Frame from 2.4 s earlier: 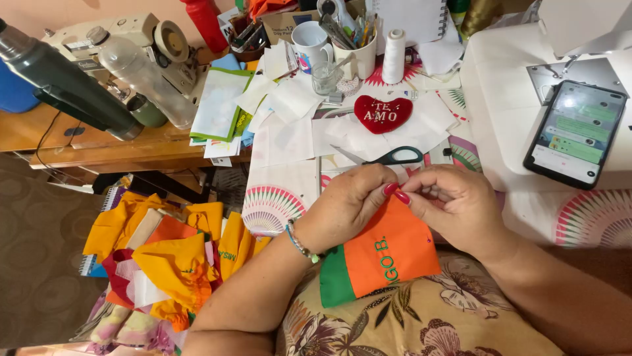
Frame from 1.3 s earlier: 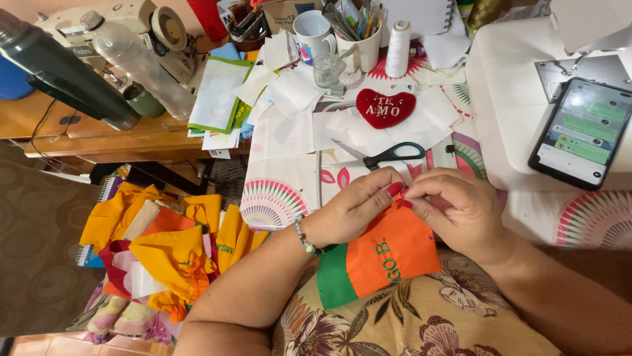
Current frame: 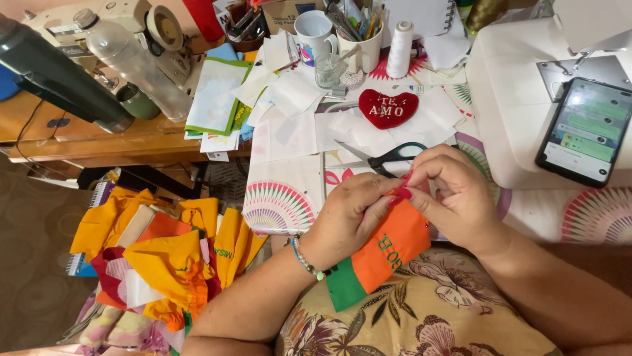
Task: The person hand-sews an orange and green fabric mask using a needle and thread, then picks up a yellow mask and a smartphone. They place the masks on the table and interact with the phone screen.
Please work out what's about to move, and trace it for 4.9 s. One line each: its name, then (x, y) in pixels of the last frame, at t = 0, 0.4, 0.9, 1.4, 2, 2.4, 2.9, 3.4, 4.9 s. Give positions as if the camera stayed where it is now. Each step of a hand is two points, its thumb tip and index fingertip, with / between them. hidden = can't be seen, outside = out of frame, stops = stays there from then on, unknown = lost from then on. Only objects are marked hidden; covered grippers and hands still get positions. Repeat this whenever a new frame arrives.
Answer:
orange and green embroidered fabric piece: (380, 249) (357, 251) (350, 251) (362, 252) (381, 248) (386, 242) (389, 244) (390, 245) (398, 246)
left hand: (396, 198)/(407, 183) (363, 196)/(378, 199) (360, 193)/(372, 203) (370, 191)/(380, 200) (387, 188)/(395, 190) (388, 183)/(395, 183) (394, 180)/(399, 185) (394, 185)/(402, 190) (401, 192)/(414, 187)
right hand: (401, 187)/(409, 182) (430, 103)/(426, 95) (392, 121)/(389, 116) (389, 112)/(387, 109) (400, 176)/(398, 172) (404, 181)/(403, 177) (408, 184)/(405, 181) (404, 181)/(398, 179) (420, 185)/(421, 177)

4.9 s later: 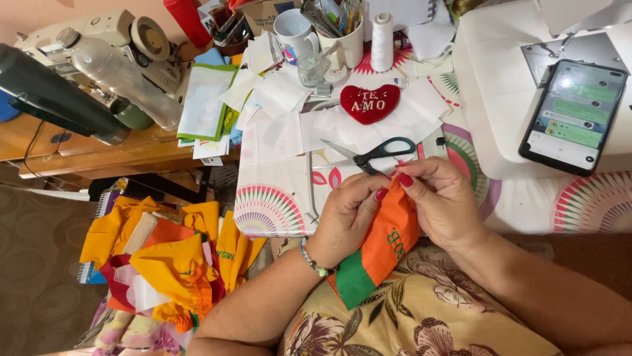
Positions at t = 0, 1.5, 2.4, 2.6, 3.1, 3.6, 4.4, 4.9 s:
orange and green embroidered fabric piece: (380, 242) (399, 240) (399, 246) (399, 242) (395, 239) (400, 231) (408, 232) (424, 237)
left hand: (380, 188)/(393, 182) (397, 199)/(411, 193) (403, 207)/(420, 202) (417, 195)/(424, 180) (406, 206)/(397, 183) (404, 197)/(406, 178) (398, 202)/(405, 198) (410, 211)/(416, 210)
right hand: (401, 180)/(403, 171) (563, 160)/(626, 158) (469, 211)/(459, 191) (438, 195)/(429, 174) (438, 185)/(435, 179) (450, 187)/(454, 182) (456, 188)/(458, 187) (464, 191)/(464, 191)

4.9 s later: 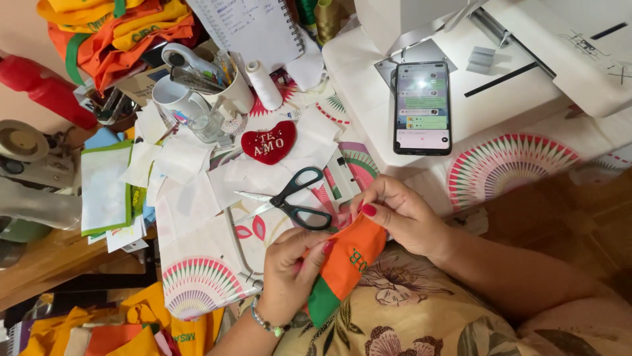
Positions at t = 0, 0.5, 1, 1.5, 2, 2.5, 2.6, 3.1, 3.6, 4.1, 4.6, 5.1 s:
orange and green embroidered fabric piece: (348, 263) (347, 262) (348, 265) (335, 276) (295, 302) (293, 293) (293, 289) (280, 271) (294, 268) (295, 266) (296, 269) (299, 270)
left hand: (328, 243)/(333, 239) (333, 246)/(340, 239) (333, 249)/(338, 246) (323, 260)/(328, 257) (283, 284)/(287, 275) (280, 275)/(286, 269) (278, 269)/(284, 262) (261, 234)/(269, 230) (265, 238)/(273, 234) (264, 238)/(274, 240) (267, 240)/(273, 241) (267, 244)/(273, 248)
right hand: (368, 208)/(368, 206) (408, 190)/(423, 174) (421, 158)/(443, 134) (418, 179)/(432, 156) (272, 149)/(266, 143) (270, 151)/(267, 145) (271, 149)/(266, 144) (262, 222)/(260, 220) (286, 222)/(287, 216) (288, 226)/(290, 224) (284, 236)/(288, 233) (281, 234)/(286, 235)

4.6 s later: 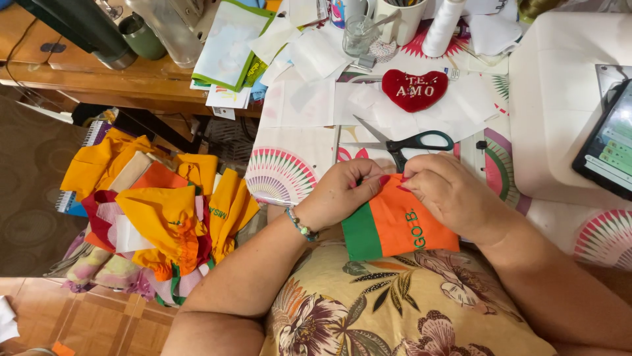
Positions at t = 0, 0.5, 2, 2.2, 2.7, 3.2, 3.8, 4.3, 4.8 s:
orange and green embroidered fabric piece: (398, 220) (405, 222) (409, 235) (409, 235) (414, 216) (409, 211) (401, 224) (410, 224) (409, 224)
left hand: (383, 178)/(386, 183) (386, 182)/(385, 189) (396, 206)/(406, 213) (397, 206)/(411, 211) (389, 195)/(401, 166) (383, 183)/(389, 172) (380, 203)/(371, 162) (385, 206)/(375, 159) (385, 205)/(376, 155)
right hand: (407, 184)/(413, 185) (406, 181)/(410, 184) (428, 203)/(435, 199) (424, 206)/(433, 201) (438, 191)/(430, 166) (432, 185)/(433, 179) (413, 210)/(410, 186) (419, 163)/(422, 168) (406, 165)/(410, 170)

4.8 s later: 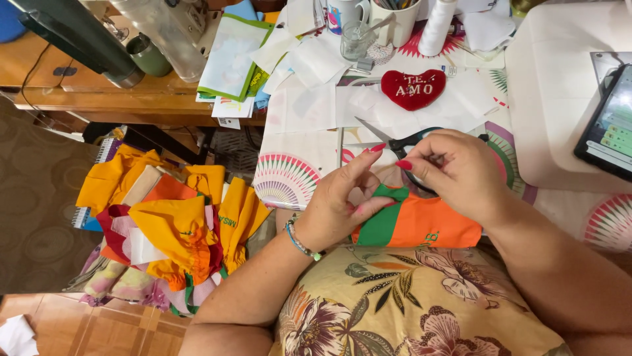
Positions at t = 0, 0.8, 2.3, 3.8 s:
black-handled scissors: (399, 145) (401, 145) (402, 149) (413, 163)
left hand: (389, 200)/(377, 151) (383, 176)/(378, 155) (360, 152)/(352, 120) (374, 153)/(354, 95)
right hand: (407, 160)/(411, 164) (421, 171)/(421, 158) (437, 170)/(422, 134) (439, 196)/(425, 156)

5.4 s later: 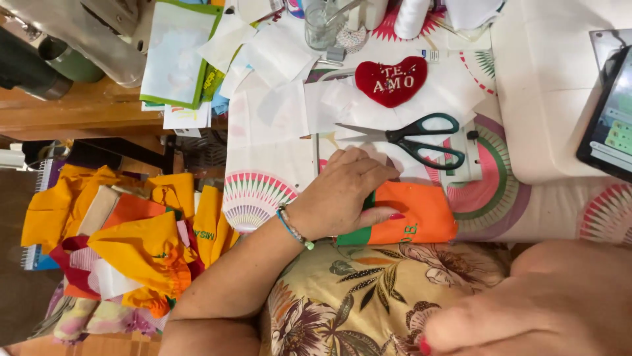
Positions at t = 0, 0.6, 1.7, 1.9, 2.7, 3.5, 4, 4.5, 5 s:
orange and green embroidered fabric piece: (405, 214) (388, 218) (393, 211) (390, 210) (384, 210) (378, 211) (374, 214) stops
left hand: (399, 212)/(401, 171) (374, 207)/(375, 179) (360, 193)/(350, 188) (357, 194)/(347, 189) (352, 190)/(340, 182) (350, 184)/(339, 181) (354, 187)/(347, 184) (353, 184)/(347, 181) (357, 196)/(355, 183)
right hand: (465, 309)/(424, 247) (391, 200)/(392, 185) (392, 169)/(393, 166) (410, 96)/(404, 86) (401, 86)/(400, 78) (382, 175)/(384, 172) (385, 195)/(386, 191) (380, 202)/(379, 202) (375, 204)/(377, 207)

